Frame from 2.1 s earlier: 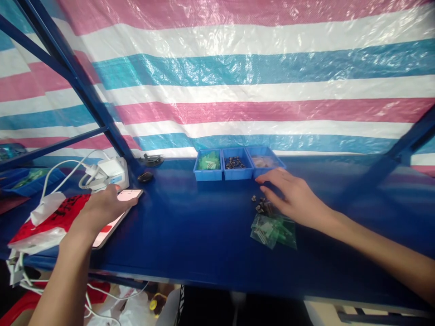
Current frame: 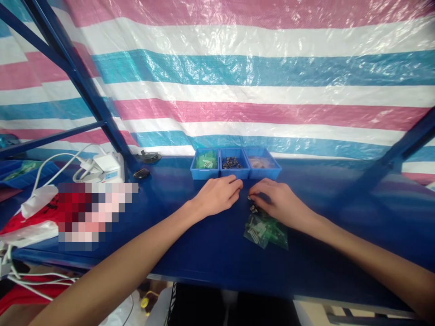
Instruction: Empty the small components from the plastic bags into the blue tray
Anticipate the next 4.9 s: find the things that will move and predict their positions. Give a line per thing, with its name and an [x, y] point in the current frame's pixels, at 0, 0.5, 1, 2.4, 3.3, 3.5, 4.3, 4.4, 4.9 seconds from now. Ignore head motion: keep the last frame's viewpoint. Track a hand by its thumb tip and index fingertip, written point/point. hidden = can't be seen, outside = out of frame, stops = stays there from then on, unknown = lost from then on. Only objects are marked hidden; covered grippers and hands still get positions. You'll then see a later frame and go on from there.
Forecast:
small black component: [249, 197] [250, 191] [251, 191] [250, 189] [251, 190] [250, 187] [251, 190] [250, 189] hidden
left hand: [239, 190]/[240, 189] [237, 190]/[239, 190] [237, 191]/[240, 190] [248, 192]/[249, 189] [249, 190]/[248, 192] [247, 190]/[253, 183] [250, 192]/[250, 191] [248, 189]/[249, 188] [235, 182]/[238, 182]
right hand: [254, 196]/[250, 198] [257, 193]/[252, 193] [257, 194]/[251, 191] [254, 192]/[251, 194] [255, 192]/[252, 192] [254, 190]/[254, 193] [255, 191]/[251, 191] [255, 192]/[252, 193] [238, 158]/[237, 159]

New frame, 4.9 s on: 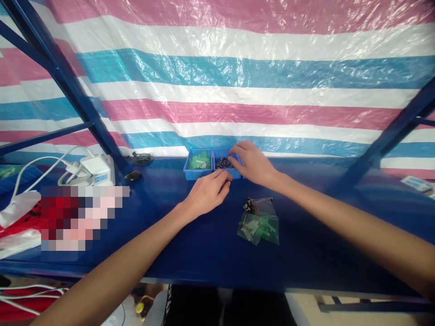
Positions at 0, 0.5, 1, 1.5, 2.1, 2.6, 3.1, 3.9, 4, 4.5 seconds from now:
left hand: [227, 182]/[230, 181] [237, 193]/[237, 192] [236, 193]/[237, 193] [236, 193]/[237, 193] [236, 194]/[232, 196] [240, 198]/[233, 198] [240, 196]/[234, 196] [235, 190]/[235, 190] [235, 189]/[236, 188] [236, 189]/[237, 186]
right hand: [231, 158]/[229, 159] [268, 193]/[262, 194] [271, 191]/[261, 194] [260, 184]/[254, 188] [245, 194]/[236, 197] [246, 193]/[239, 197] [246, 191]/[239, 195] [245, 193]/[242, 192] [244, 193]/[242, 190] [239, 190]/[240, 189]

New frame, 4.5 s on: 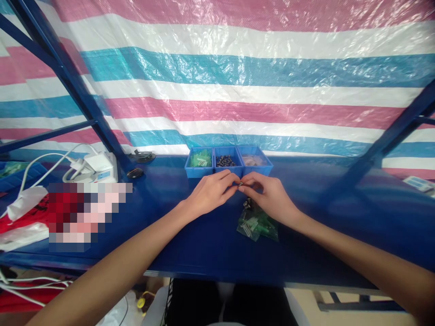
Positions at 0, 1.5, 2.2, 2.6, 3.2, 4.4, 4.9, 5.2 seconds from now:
small clear plastic bag of copper-colored parts: [264, 205] [264, 205] [264, 205] hidden hidden [261, 197] [249, 190] [248, 187]
left hand: [237, 186]/[238, 184] [234, 181]/[236, 177] [133, 172]/[120, 151] [122, 195]/[107, 182] [162, 182]/[156, 167] [235, 187]/[239, 184] [243, 197]/[245, 184] [242, 189]/[244, 186]
right hand: [240, 187]/[241, 186] [240, 177]/[238, 179] [251, 179]/[244, 178] [246, 185]/[241, 189] [246, 187]/[243, 191] [257, 196]/[265, 197] [247, 181]/[250, 187] [247, 179]/[249, 189]

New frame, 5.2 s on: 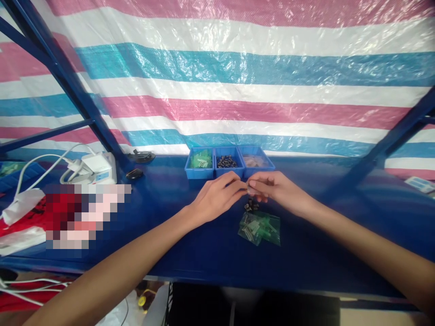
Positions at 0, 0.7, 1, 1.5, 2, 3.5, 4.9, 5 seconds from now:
small clear plastic bag of copper-colored parts: [250, 189] [244, 184] [243, 187] [241, 177] [241, 183] [255, 162] stops
left hand: [244, 192]/[246, 188] [240, 190]/[241, 177] [241, 191]/[242, 184] [237, 185]/[240, 170] [240, 185]/[240, 184] [236, 190]/[241, 186] [238, 195]/[239, 193] [237, 194]/[238, 193]
right hand: [249, 182]/[250, 191] [249, 183]/[248, 190] [247, 185]/[247, 194] [249, 182]/[246, 181] [246, 186]/[245, 183] [267, 165]/[263, 161] [247, 206]/[246, 208] [246, 205]/[246, 208]

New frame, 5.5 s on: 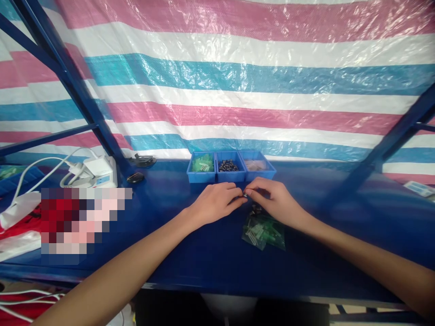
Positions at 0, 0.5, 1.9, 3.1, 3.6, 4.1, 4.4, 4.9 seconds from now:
left hand: [246, 200]/[239, 200] [245, 194]/[243, 192] [243, 200]/[243, 200] [242, 189]/[236, 198] [240, 197]/[232, 202] [238, 197]/[234, 201] [239, 197]/[236, 200] [238, 197]/[238, 197]
right hand: [248, 190]/[247, 197] [247, 195]/[245, 199] [248, 197]/[247, 203] [249, 191]/[245, 189] [242, 175]/[239, 175] [253, 200]/[250, 203] [254, 201]/[250, 204] [256, 196]/[253, 203]

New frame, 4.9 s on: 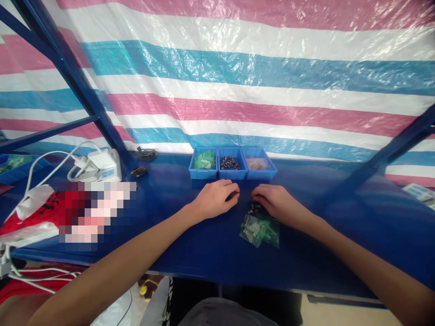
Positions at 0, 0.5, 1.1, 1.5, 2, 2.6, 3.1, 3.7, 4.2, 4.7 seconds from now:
small black component: hidden hidden hidden [254, 189] [255, 186] [246, 193] stops
right hand: [255, 194]/[252, 201] [255, 193]/[250, 199] [258, 193]/[254, 196] [258, 192]/[255, 190] [256, 189]/[254, 186] [246, 195]/[250, 194] [249, 192]/[246, 193] [246, 194]/[246, 196] stops

